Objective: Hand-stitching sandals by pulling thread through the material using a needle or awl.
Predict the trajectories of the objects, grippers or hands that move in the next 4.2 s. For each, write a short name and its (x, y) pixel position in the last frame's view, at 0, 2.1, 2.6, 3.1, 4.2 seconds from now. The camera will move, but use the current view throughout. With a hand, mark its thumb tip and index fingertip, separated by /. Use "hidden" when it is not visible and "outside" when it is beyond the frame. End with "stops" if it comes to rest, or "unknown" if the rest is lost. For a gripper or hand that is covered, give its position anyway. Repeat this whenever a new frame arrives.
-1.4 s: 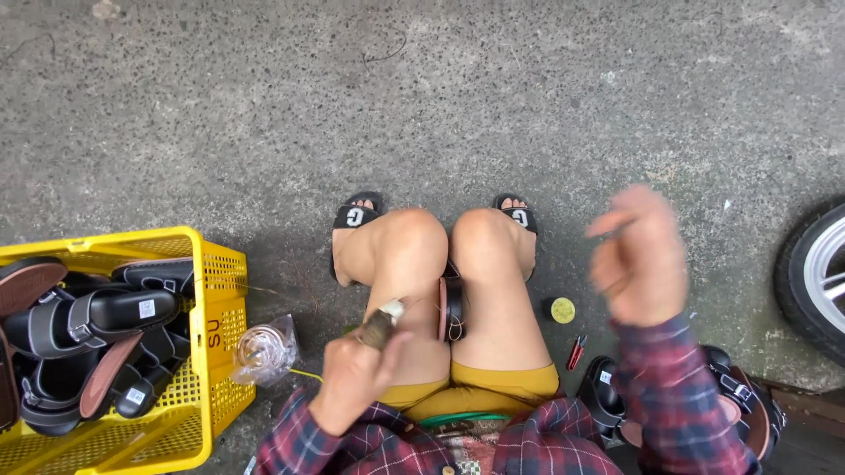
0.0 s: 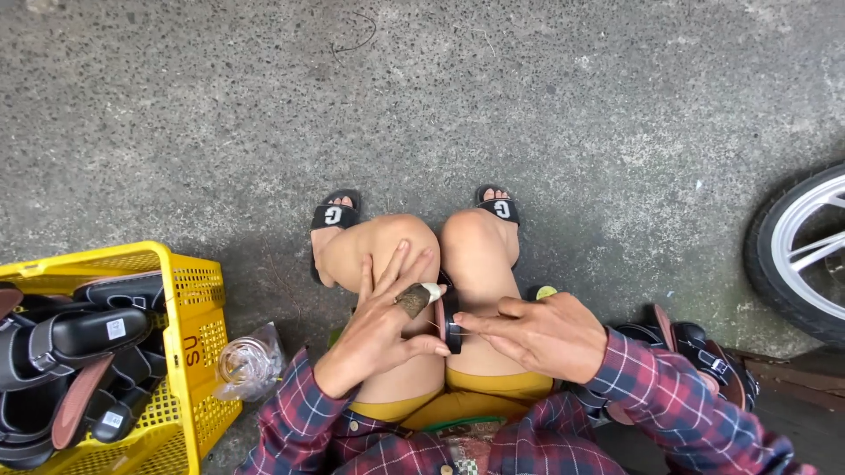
black and brown sandal: (448, 311) (433, 284) (433, 284) (434, 319) (442, 327)
wooden-handled awl: (478, 326) hidden hidden hidden (482, 356)

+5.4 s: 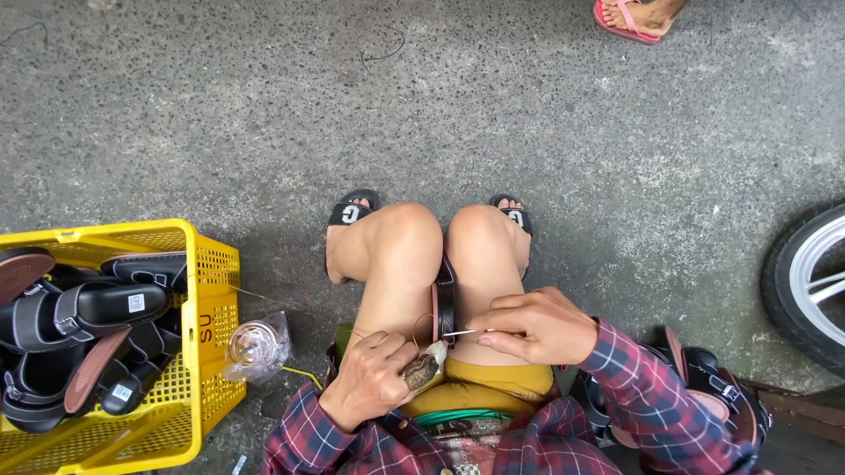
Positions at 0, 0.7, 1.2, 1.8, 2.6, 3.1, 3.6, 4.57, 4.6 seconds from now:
black and brown sandal: (444, 301) (444, 301) (444, 301) (444, 301) (444, 301) (448, 318) stops
wooden-handled awl: (478, 330) (477, 336) (485, 337) (593, 274) (491, 315) (481, 357) (481, 361) (481, 370) (481, 370)
brown stitching thread: (422, 323) (442, 333) (446, 333) (469, 286) (438, 255) hidden hidden (352, 341) (352, 341)
left hand: (407, 369)/(403, 368) (387, 371)/(404, 358) (386, 369)/(400, 362) (428, 364)/(409, 365) (432, 153)/(424, 171) (464, 382)/(424, 343) (440, 350)/(425, 328) (448, 396)/(435, 330) (448, 396)/(434, 330)
right hand: (484, 338)/(470, 326) (483, 345)/(472, 334) (493, 347)/(485, 333) (606, 248)/(585, 240) (465, 326)/(468, 324) (457, 370)/(451, 329) (464, 365)/(458, 342) (482, 384)/(452, 365) (481, 383)/(451, 365)

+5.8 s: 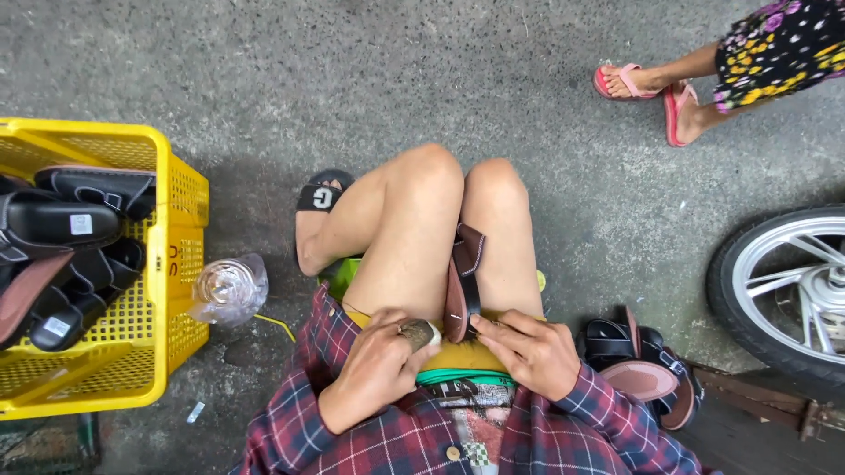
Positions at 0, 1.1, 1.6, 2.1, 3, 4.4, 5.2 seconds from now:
black and brown sandal: (462, 281) (460, 275) (460, 275) (460, 275) (460, 275) (465, 261) (470, 270)
wooden-handled awl: (491, 321) (490, 360) (488, 335) (567, 288) (494, 321) (491, 311) (494, 326)
brown stitching thread: (446, 321) (437, 304) (437, 323) (475, 343) (442, 244) (368, 277) (451, 321)
left hand: (438, 348)/(416, 355) (414, 292)/(411, 279) (440, 357)/(445, 344) (438, 355)/(451, 337) (449, 131)/(443, 146) (483, 336)/(450, 280) (441, 340)/(437, 341)
right hand: (483, 337)/(474, 319) (503, 371)/(483, 353) (499, 347)/(490, 331) (573, 287)/(554, 274) (470, 335)/(477, 334) (480, 325)/(470, 304) (482, 335)/(476, 320)

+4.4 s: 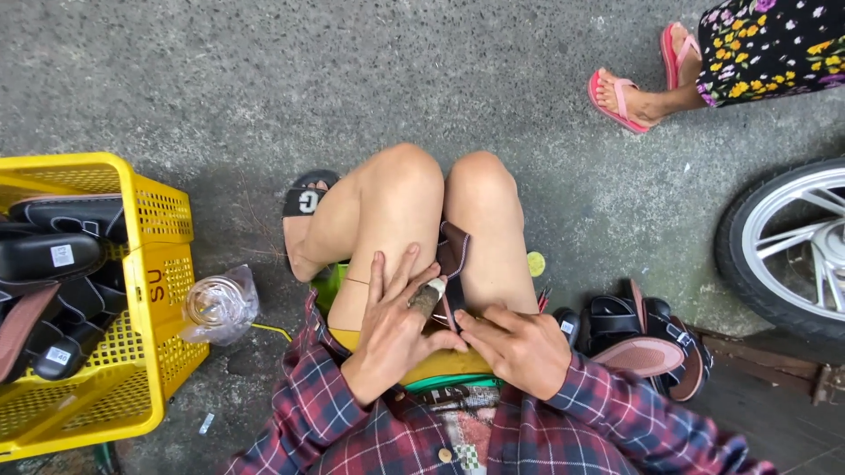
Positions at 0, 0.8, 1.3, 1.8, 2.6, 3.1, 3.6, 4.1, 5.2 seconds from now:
black and brown sandal: (450, 270) (455, 280) (466, 284) (466, 284) (466, 284) (466, 284) (461, 272) (461, 266) (456, 277)
wooden-handled awl: (481, 321) (484, 335) (507, 354) (517, 339) (511, 335) (505, 343) (496, 308) (487, 316) (480, 348)
brown stitching thread: (349, 297) (440, 333) (468, 336) (488, 333) (464, 342) (466, 331) (392, 298) (436, 322) (448, 348)
left hand: (471, 351)/(436, 291) (432, 352)/(428, 354) (377, 321)/(380, 321) (469, 341)/(467, 336) (427, 356)/(398, 354) (442, 266)/(442, 298) (351, 219)/(319, 210) (462, 349)/(409, 341) (440, 363)/(451, 356)
right hand: (470, 335)/(459, 315) (473, 345)/(465, 332) (528, 370)/(498, 353) (523, 351)/(511, 333) (489, 352)/(486, 316) (481, 360)/(488, 358) (501, 325)/(475, 298) (489, 334)/(459, 316) (473, 360)/(464, 343)

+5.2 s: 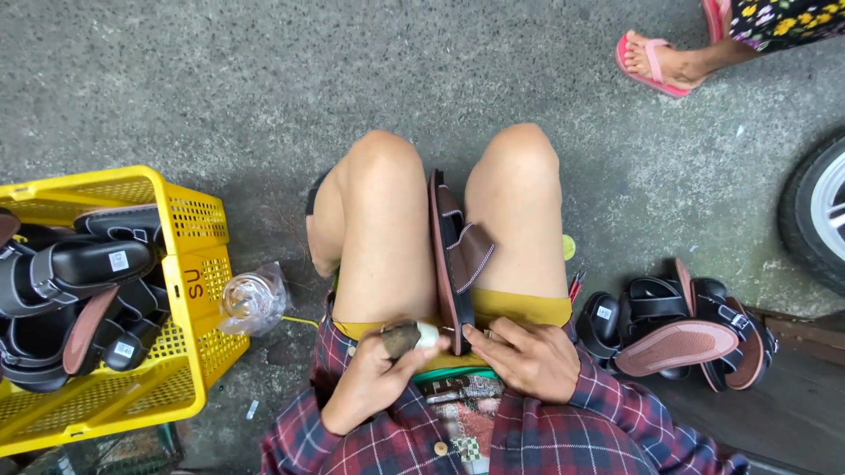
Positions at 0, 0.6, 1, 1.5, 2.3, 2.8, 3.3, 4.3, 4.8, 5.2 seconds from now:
black and brown sandal: (456, 261) (463, 267) (463, 267) (463, 267) (463, 267) (463, 267) (462, 260) (455, 256) (455, 248) (470, 250)
wooden-handled awl: (486, 332) (521, 325) (512, 334) (497, 322) (514, 318) (494, 316) (496, 310) (487, 307) (487, 303) (538, 304)
brown stitching thread: (445, 332) (496, 324) (481, 331) (376, 305) (470, 326) (425, 258) (427, 310) (357, 302) (365, 311) (504, 324)
left hand: (438, 348)/(450, 340) (453, 325)/(447, 301) (443, 304)/(431, 284) (462, 341)/(439, 344) (404, 336)/(377, 359) (382, 147)/(387, 176) (419, 286)/(402, 265) (435, 346)/(433, 344) (440, 311)/(441, 307) (450, 312)/(440, 314)
right hand: (481, 345)/(467, 328) (562, 332)/(514, 318) (526, 350)/(505, 339) (510, 330)/(496, 314) (494, 339)/(494, 304) (472, 333)/(475, 331) (498, 322)/(468, 303) (481, 322)/(464, 305) (482, 318)/(467, 302) (553, 327)/(522, 311)

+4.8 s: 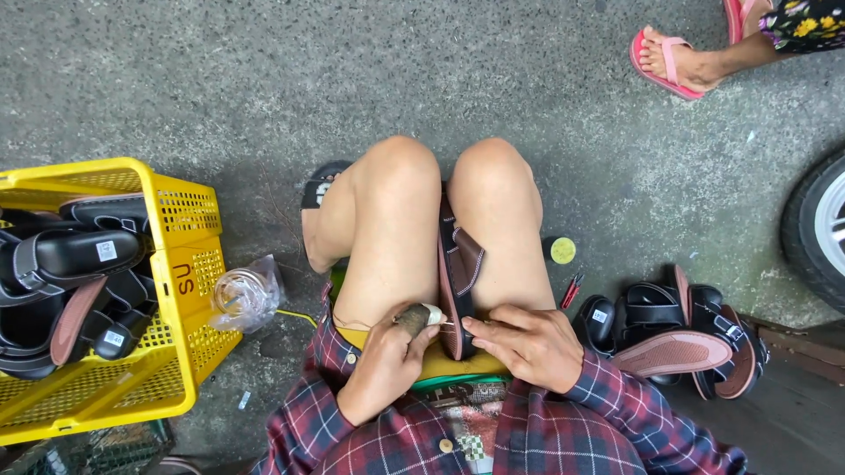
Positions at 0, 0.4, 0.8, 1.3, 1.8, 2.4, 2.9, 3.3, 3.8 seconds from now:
black and brown sandal: (457, 277) (474, 282) (474, 282) (474, 282) (474, 282) (474, 282) (474, 274) (473, 266) (469, 273)
wooden-handled awl: (486, 323) (539, 326) (518, 346) (502, 346) (552, 332) (510, 351) (501, 319) (493, 320) (487, 317)
brown stitching thread: (359, 325) (502, 344) (481, 342) (461, 332) (468, 339) (464, 340) (414, 305) (372, 262) (372, 262)
left hand: (436, 328)/(438, 323) (447, 330)/(436, 330) (473, 354)/(455, 333) (457, 354)/(425, 372) (414, 356)/(383, 378) (435, 234)/(435, 236) (405, 265)/(377, 233) (470, 361)/(433, 271) (464, 372)/(403, 371)
right hand: (480, 339)/(466, 321) (553, 351)/(521, 332) (529, 356)/(511, 339) (512, 358)/(496, 339) (547, 328)/(524, 321) (496, 361)/(494, 357) (500, 340)/(472, 313) (487, 337)/(454, 317) (491, 334)/(452, 321)

